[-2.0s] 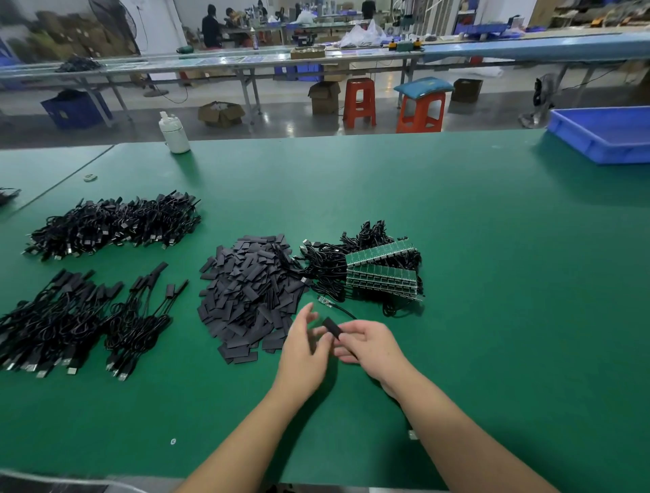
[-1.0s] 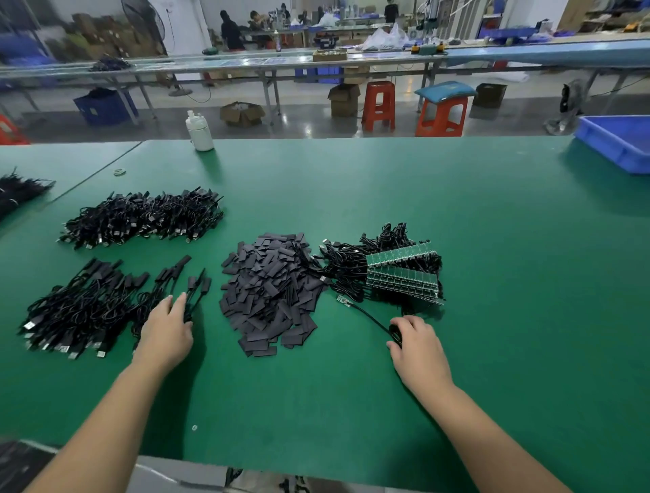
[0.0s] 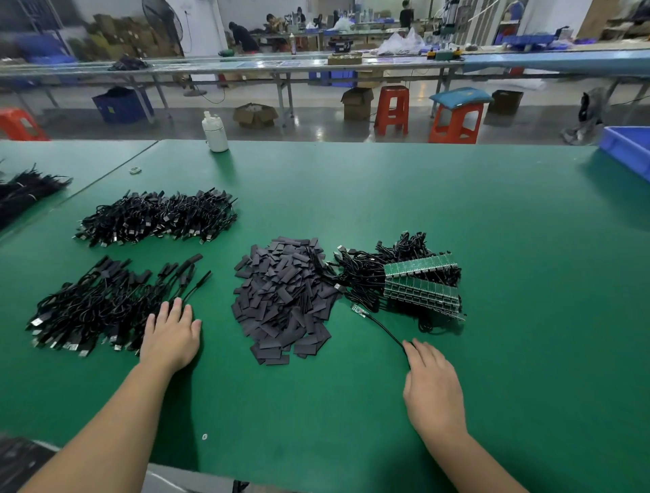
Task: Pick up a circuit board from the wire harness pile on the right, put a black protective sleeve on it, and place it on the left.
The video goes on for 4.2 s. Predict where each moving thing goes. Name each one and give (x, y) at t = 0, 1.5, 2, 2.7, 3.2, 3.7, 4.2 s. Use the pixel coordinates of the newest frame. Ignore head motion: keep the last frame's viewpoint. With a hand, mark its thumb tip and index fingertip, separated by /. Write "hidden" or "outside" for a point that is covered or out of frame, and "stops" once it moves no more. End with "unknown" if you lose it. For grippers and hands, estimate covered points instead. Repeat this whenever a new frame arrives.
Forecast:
black USB cable with small circuit board: (403, 349) (441, 365) (447, 369) (440, 343) (439, 341) (441, 364) (442, 364)
left hand: (195, 319)/(184, 303) (302, 341)/(296, 338) (304, 341)/(294, 340) (308, 346)/(298, 337) (303, 337)/(298, 338) (300, 327)/(295, 329) (356, 353)/(369, 353)
right hand: (413, 368)/(409, 335) (381, 355)/(382, 354) (384, 363)/(387, 362) (385, 341)/(382, 340) (390, 336)/(382, 338) (385, 343)/(380, 339) (386, 345)/(380, 345)

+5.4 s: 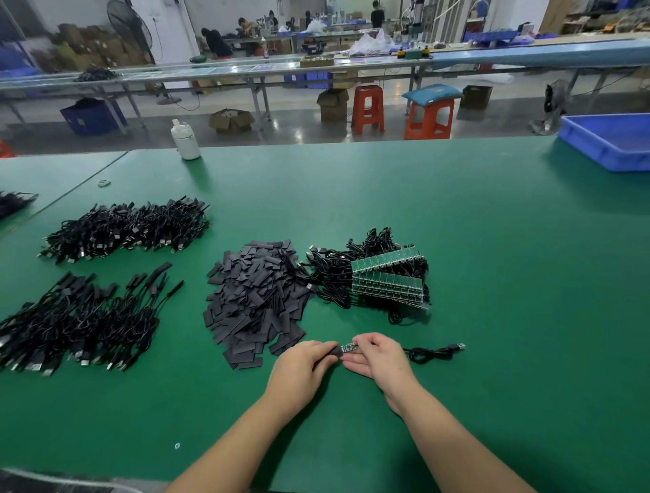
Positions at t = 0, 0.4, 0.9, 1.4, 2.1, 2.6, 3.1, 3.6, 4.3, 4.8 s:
black protective sleeve: (333, 353) (335, 353) (336, 352) (339, 351) (339, 352) (337, 352) (344, 348) stops
left hand: (336, 353)/(339, 339) (335, 355)/(337, 341) (337, 355)/(338, 337) (339, 355)/(342, 338) (333, 355)/(341, 336) (335, 355)/(339, 338) (343, 349)/(347, 339) (344, 350)/(349, 343) (346, 346)/(349, 342) (347, 344)/(348, 341)

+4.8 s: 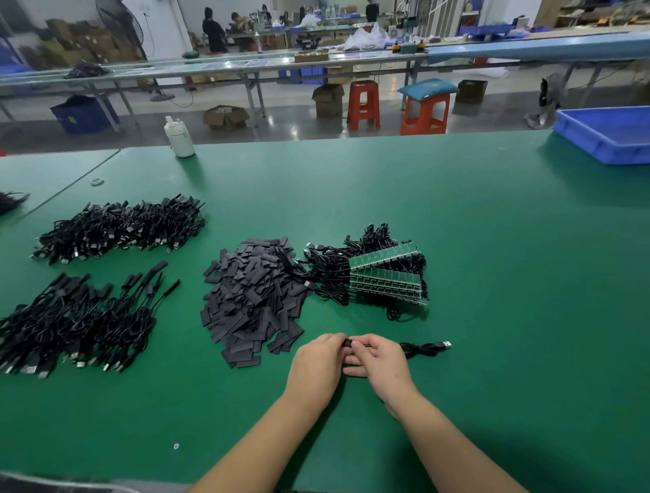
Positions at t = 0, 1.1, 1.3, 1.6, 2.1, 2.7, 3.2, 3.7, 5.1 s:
left hand: (345, 342)/(347, 338) (345, 345)/(344, 346) (343, 346)/(348, 339) (342, 348)/(349, 337) (340, 352)/(351, 345) (341, 351)/(347, 345) (336, 352)/(343, 339) (332, 357)/(343, 341) (333, 361)/(345, 344)

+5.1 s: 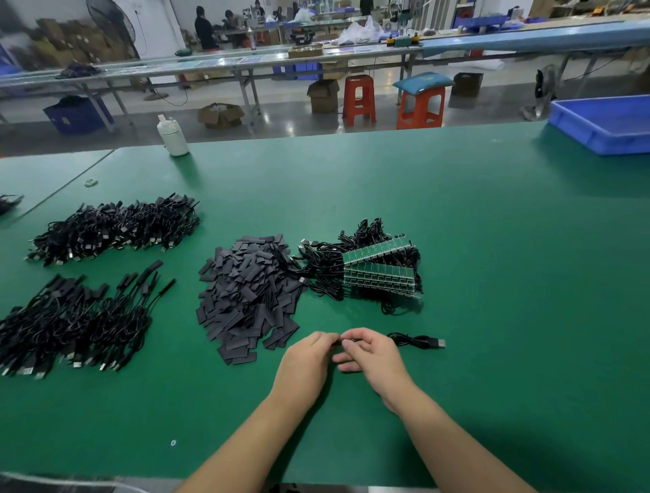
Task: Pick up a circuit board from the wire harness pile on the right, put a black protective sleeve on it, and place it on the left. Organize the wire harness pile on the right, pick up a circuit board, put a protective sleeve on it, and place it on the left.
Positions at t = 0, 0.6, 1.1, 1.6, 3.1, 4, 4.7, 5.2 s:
black USB cable with small circuit board: (392, 338) (378, 340) (330, 321) (323, 338) (158, 321) stops
black protective sleeve: (336, 342) (323, 330) (351, 257) (355, 279) (186, 281) stops
green circuit board strip with black cables: (376, 250) (376, 250) (376, 250) (376, 250) (368, 259) (401, 72) (403, 259) (390, 273)
left hand: (328, 356)/(340, 339) (332, 336)/(336, 331) (342, 339)/(344, 329) (321, 353)/(333, 345) (327, 333)/(314, 311) (327, 334)/(314, 312) (330, 336)/(316, 318) (330, 304)/(329, 286)
right hand: (344, 344)/(339, 341) (334, 336)/(333, 328) (340, 276)/(343, 275) (344, 294)/(346, 293) (381, 234)/(362, 232) (407, 81)/(398, 91) (393, 264)/(393, 261) (385, 275)/(391, 275)

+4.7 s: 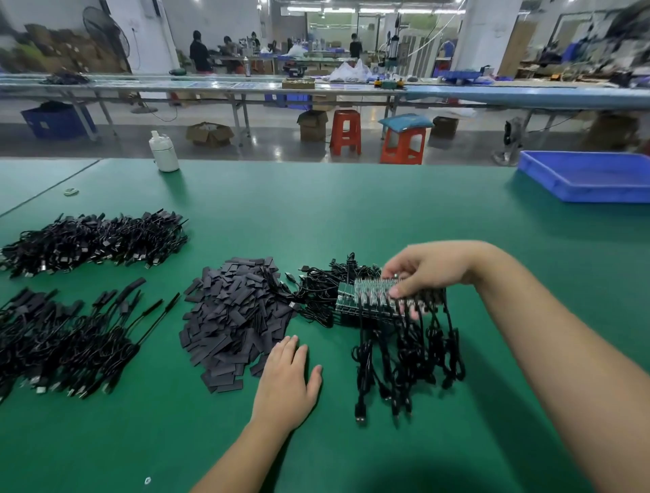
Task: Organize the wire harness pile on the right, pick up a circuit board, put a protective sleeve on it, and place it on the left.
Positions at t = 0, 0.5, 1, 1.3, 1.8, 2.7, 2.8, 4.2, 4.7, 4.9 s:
green circuit board strip with black cables: (398, 291) (383, 303) (385, 310) (384, 311) (380, 308) (388, 304) stops
black USB cable with small circuit board: (363, 356) (348, 358) (348, 364) (347, 365) (345, 363) (349, 394) (349, 401) (360, 411) stops
left hand: (320, 365)/(306, 345) (323, 331)/(322, 313) (353, 302)/(349, 323) (352, 298)/(353, 316) (346, 295)/(345, 316) (302, 318)/(303, 326) (281, 329)/(282, 336) (299, 371)/(303, 361) stops
right hand: (389, 295)/(389, 292) (379, 305)/(384, 305) (355, 294)/(364, 299) (357, 290)/(356, 298) (357, 287)/(356, 293) (318, 332)/(309, 337) (317, 344)/(308, 353) (324, 363)/(314, 362) stops

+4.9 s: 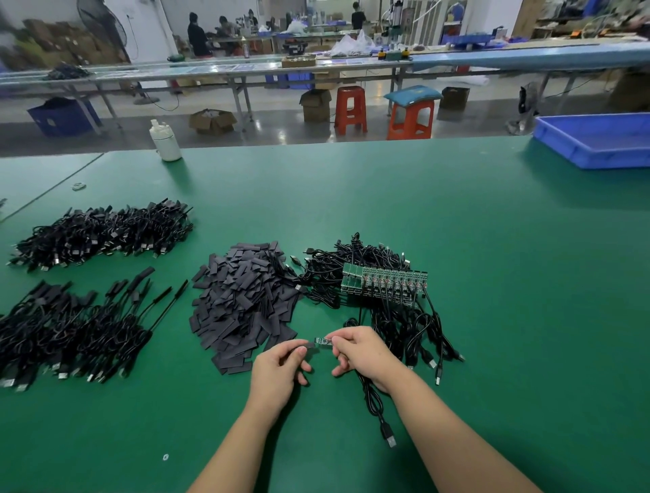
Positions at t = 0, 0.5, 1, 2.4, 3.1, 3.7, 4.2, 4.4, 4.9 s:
black USB cable with small circuit board: (370, 390) (374, 393) (373, 392) (368, 395) (363, 404) stops
black protective sleeve: (307, 349) (307, 348) (310, 351) (305, 354) (296, 358) (308, 362) (313, 363) (316, 363) (320, 363)
left hand: (302, 351)/(310, 345) (302, 352)/(307, 343) (303, 356)/(310, 348) (303, 355)/(306, 342) (297, 360)/(299, 344) (310, 365)/(315, 350) (312, 366)/(318, 356) (314, 363)/(323, 355) (319, 362)/(325, 352)
right hand: (334, 341)/(323, 341) (334, 345)/(325, 345) (333, 347)/(323, 347) (328, 348)/(320, 348) (324, 357)/(314, 355) (324, 358)/(316, 357) (323, 361)/(316, 363) (326, 362)/(316, 363) (329, 363)/(316, 354)

